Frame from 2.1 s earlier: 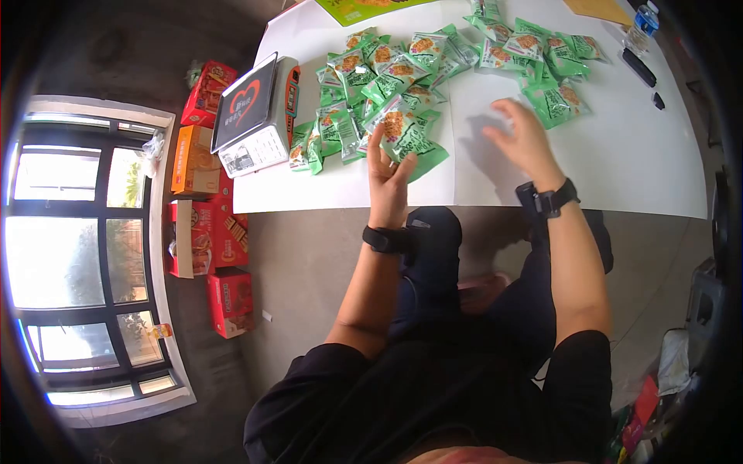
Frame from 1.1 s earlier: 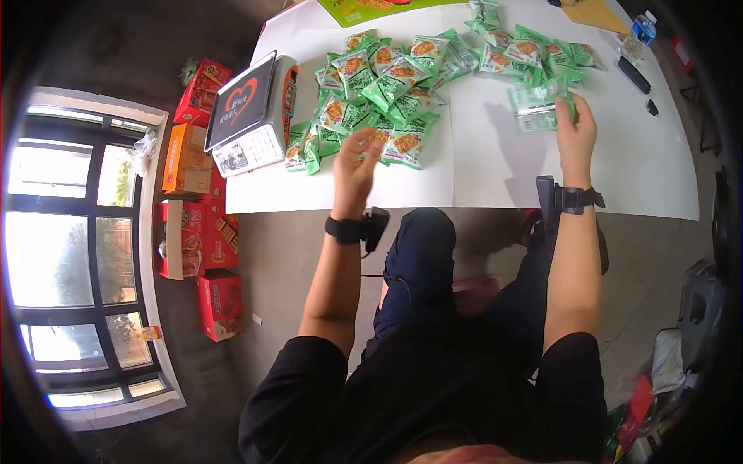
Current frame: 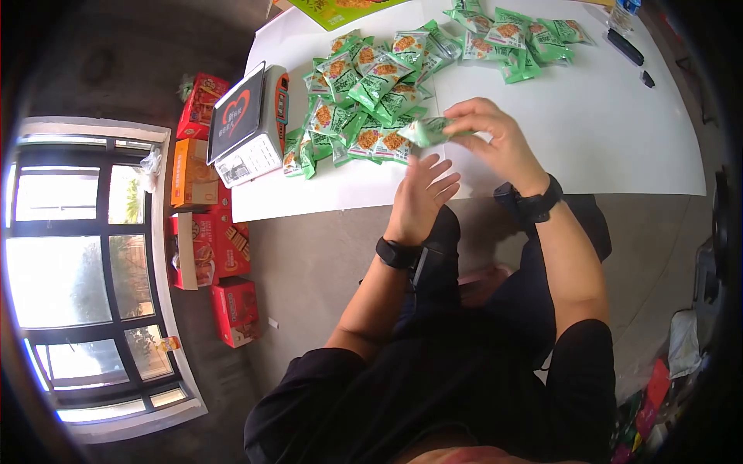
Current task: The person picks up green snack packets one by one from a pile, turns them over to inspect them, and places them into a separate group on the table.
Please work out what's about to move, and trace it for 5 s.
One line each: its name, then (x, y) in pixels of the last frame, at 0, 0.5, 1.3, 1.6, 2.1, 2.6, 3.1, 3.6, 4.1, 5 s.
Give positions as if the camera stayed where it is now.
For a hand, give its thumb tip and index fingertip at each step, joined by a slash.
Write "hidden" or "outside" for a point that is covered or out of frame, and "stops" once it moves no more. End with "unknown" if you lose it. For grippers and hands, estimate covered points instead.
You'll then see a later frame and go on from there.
green snack packet: (427, 131) (436, 164) (460, 157) (459, 156) (456, 153) (451, 146) (428, 148) (430, 134) (446, 139) (341, 108)
left hand: (412, 159)/(437, 155) (424, 162)/(433, 144) (453, 187)/(459, 155) (450, 184)/(457, 154) (448, 185)/(454, 154) (446, 181)/(446, 150) (382, 140)/(416, 125) (385, 148)/(384, 126) (438, 169)/(439, 147) (351, 133)/(334, 119)
right hand: (453, 140)/(451, 130) (451, 132)/(449, 116) (468, 112)/(471, 123) (469, 110)/(472, 121) (471, 106)/(472, 120) (465, 115)/(477, 128) (465, 144)/(458, 143) (458, 124)/(458, 122) (469, 100)/(466, 109) (508, 80)/(506, 66)

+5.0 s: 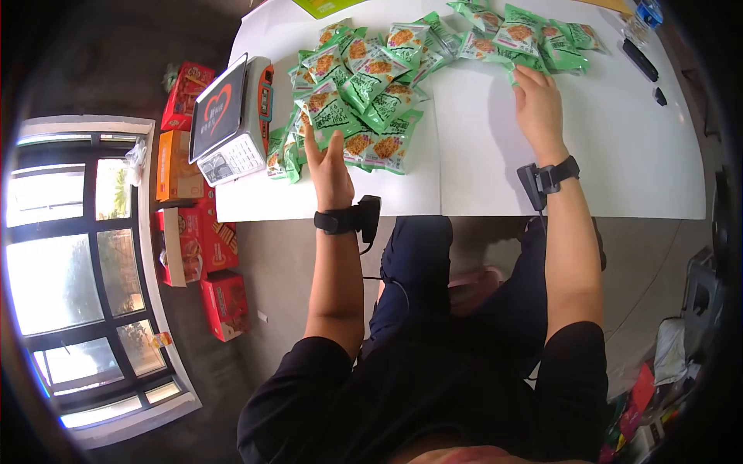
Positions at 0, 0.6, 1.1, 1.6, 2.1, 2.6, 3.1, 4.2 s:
green snack packet: (486, 50) (467, 100) (423, 175) (454, 181) (457, 166) (452, 161) (409, 163) (432, 140)
left hand: (338, 140)/(319, 123) (391, 167)/(392, 148) (434, 189)/(433, 164) (460, 209)/(463, 179) (454, 208)/(459, 196) (442, 196)/(449, 188) (385, 151)/(401, 137) (408, 156)/(400, 128)
right hand: (516, 88)/(516, 73) (477, 130)/(480, 127) (444, 158)/(454, 143) (452, 147)/(459, 153) (464, 127)/(466, 134) (458, 143)/(455, 139) (434, 204)/(434, 188) (449, 150)/(429, 135)

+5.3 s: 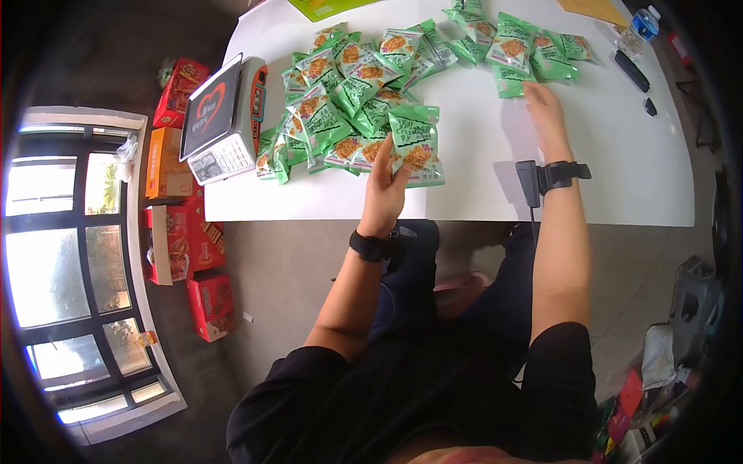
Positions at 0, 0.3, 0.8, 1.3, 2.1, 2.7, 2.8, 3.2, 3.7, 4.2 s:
green snack packet: (513, 80) (506, 80) (444, 202) (378, 325) (347, 372) (373, 378) (378, 379) (391, 384) (399, 380) (347, 217)
left hand: (407, 166)/(393, 135) (415, 178)/(410, 149) (419, 200)/(437, 186) (396, 246)/(411, 239) (363, 263)/(423, 261) (378, 275)/(431, 268) (386, 281)/(429, 269) (394, 285)/(427, 272) (398, 274)/(427, 261) (401, 201)/(390, 149)
right hand: (526, 86)/(522, 84) (524, 88)/(523, 87) (508, 198)/(502, 190) (476, 319)/(483, 304) (432, 350)/(420, 358) (445, 352)/(462, 336) (457, 352)/(475, 330) (488, 354)/(479, 335) (485, 339)/(489, 318) (434, 214)/(438, 207)

